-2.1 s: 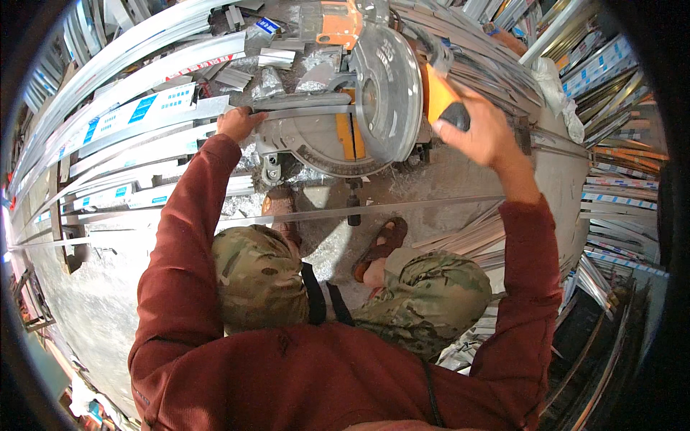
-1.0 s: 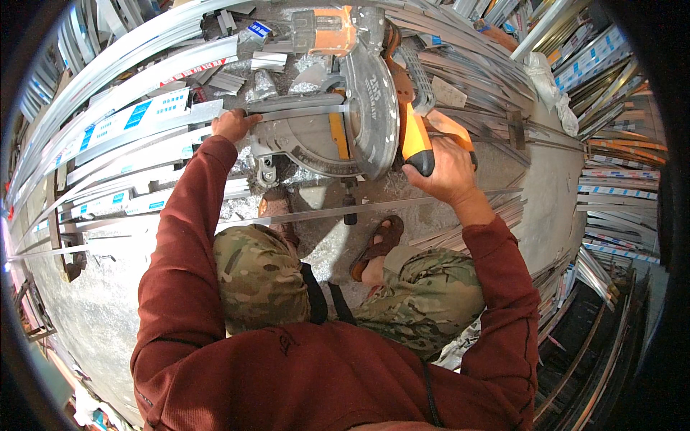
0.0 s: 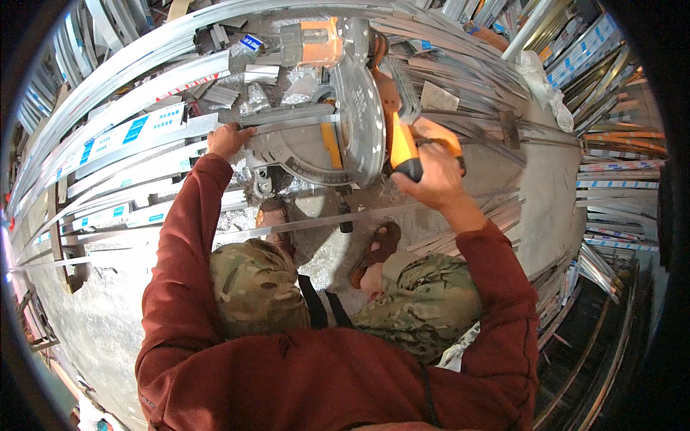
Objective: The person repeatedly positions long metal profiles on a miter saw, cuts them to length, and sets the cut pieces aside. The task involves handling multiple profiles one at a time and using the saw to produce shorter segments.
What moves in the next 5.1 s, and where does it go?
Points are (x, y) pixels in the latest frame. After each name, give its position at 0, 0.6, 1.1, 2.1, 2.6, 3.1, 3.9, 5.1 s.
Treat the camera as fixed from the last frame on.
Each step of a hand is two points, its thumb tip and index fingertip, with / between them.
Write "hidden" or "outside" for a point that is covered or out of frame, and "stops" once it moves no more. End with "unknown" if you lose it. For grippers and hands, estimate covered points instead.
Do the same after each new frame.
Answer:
orange and grey miter saw head: (368, 103) (376, 46) (376, 46) (376, 46) (376, 46) (376, 46) (372, 83) (370, 104)
long silver metal profile: (282, 125) (249, 136) (237, 128) (347, 152) (334, 122) (337, 120) (289, 123) (289, 123)
short silver metal profile segment: hidden (406, 118) (471, 208) hidden hidden hidden hidden hidden
left hand: (254, 130)/(238, 133) (215, 146)/(201, 143) (197, 144)/(185, 142) (290, 164)/(281, 161) (209, 148)/(192, 153) (237, 139)/(218, 139) (256, 132)/(235, 135) (259, 131)/(239, 134)
right hand: (398, 173)/(418, 155) (422, 123)/(424, 112) (477, 200)/(487, 202) (426, 145)/(416, 147) (442, 116)/(438, 117) (443, 119)/(441, 121) (417, 108)/(426, 91) (396, 173)/(417, 156)

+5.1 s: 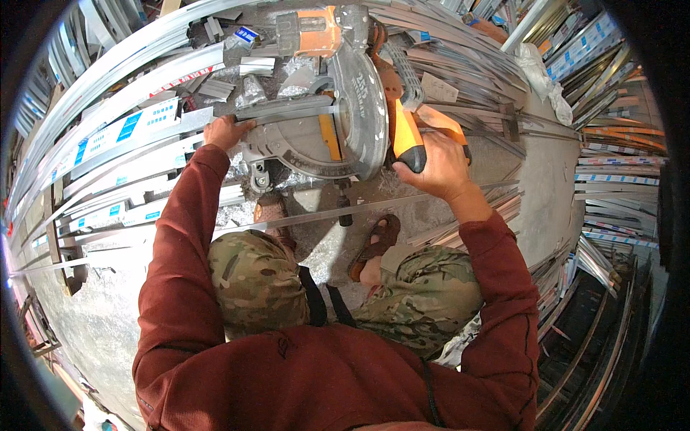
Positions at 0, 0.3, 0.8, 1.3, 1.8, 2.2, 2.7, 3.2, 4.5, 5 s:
orange and grey miter saw head: (369, 95) (367, 96) (367, 100) (381, 40) (381, 40) (381, 40) (381, 40) (381, 40) (373, 65) (367, 91)
long silver metal profile: (286, 115) (284, 116) (283, 115) (269, 121) (232, 132) (245, 134) (355, 159) (331, 120) (288, 116) (282, 117)
short silver metal profile segment: hidden hidden hidden (429, 105) (446, 151) (469, 224) hidden hidden hidden hidden
left hand: (255, 124)/(234, 127) (255, 124)/(233, 127) (255, 124)/(234, 128) (236, 132)/(219, 133) (193, 146)/(179, 142) (197, 150)/(182, 150) (307, 166)/(299, 159) (229, 143)/(215, 141) (250, 127)/(227, 132) (255, 125)/(232, 129)
right hand: (397, 166)/(418, 147) (395, 169)/(417, 151) (388, 175)/(412, 155) (452, 89)/(451, 83) (452, 138)/(456, 137) (475, 215)/(483, 218) (412, 160)/(396, 159) (437, 113)/(431, 114) (430, 81)/(444, 58) (406, 158)/(419, 129)

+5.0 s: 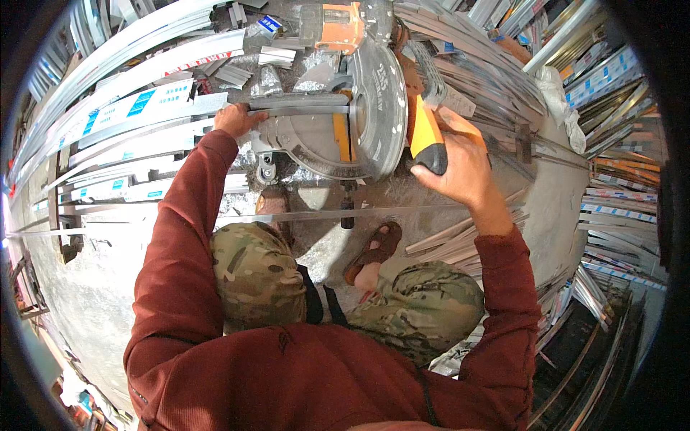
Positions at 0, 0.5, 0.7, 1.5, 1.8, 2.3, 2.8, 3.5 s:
orange and grey miter saw head: (386, 95) (386, 98) (387, 99) (389, 97) (415, 50) stops
long silver metal profile: (296, 110) (297, 110) (297, 109) (296, 110) (290, 112) (249, 119) (259, 118) (353, 164)
short silver metal profile segment: hidden hidden hidden hidden (454, 117) (447, 143) (495, 226) hidden
left hand: (268, 116)/(245, 116) (268, 115)/(243, 117) (269, 114)/(243, 118) (267, 115)/(241, 118) (259, 119)/(236, 117) (212, 129)/(201, 125) (216, 128)/(203, 126) (312, 165)/(305, 160)
right hand: (417, 168)/(434, 140) (408, 179)/(430, 160) (408, 181)/(429, 161) (405, 179)/(435, 161) (501, 110)/(504, 96) (451, 144)/(448, 138) (489, 221)/(503, 219) (408, 165)/(392, 162)

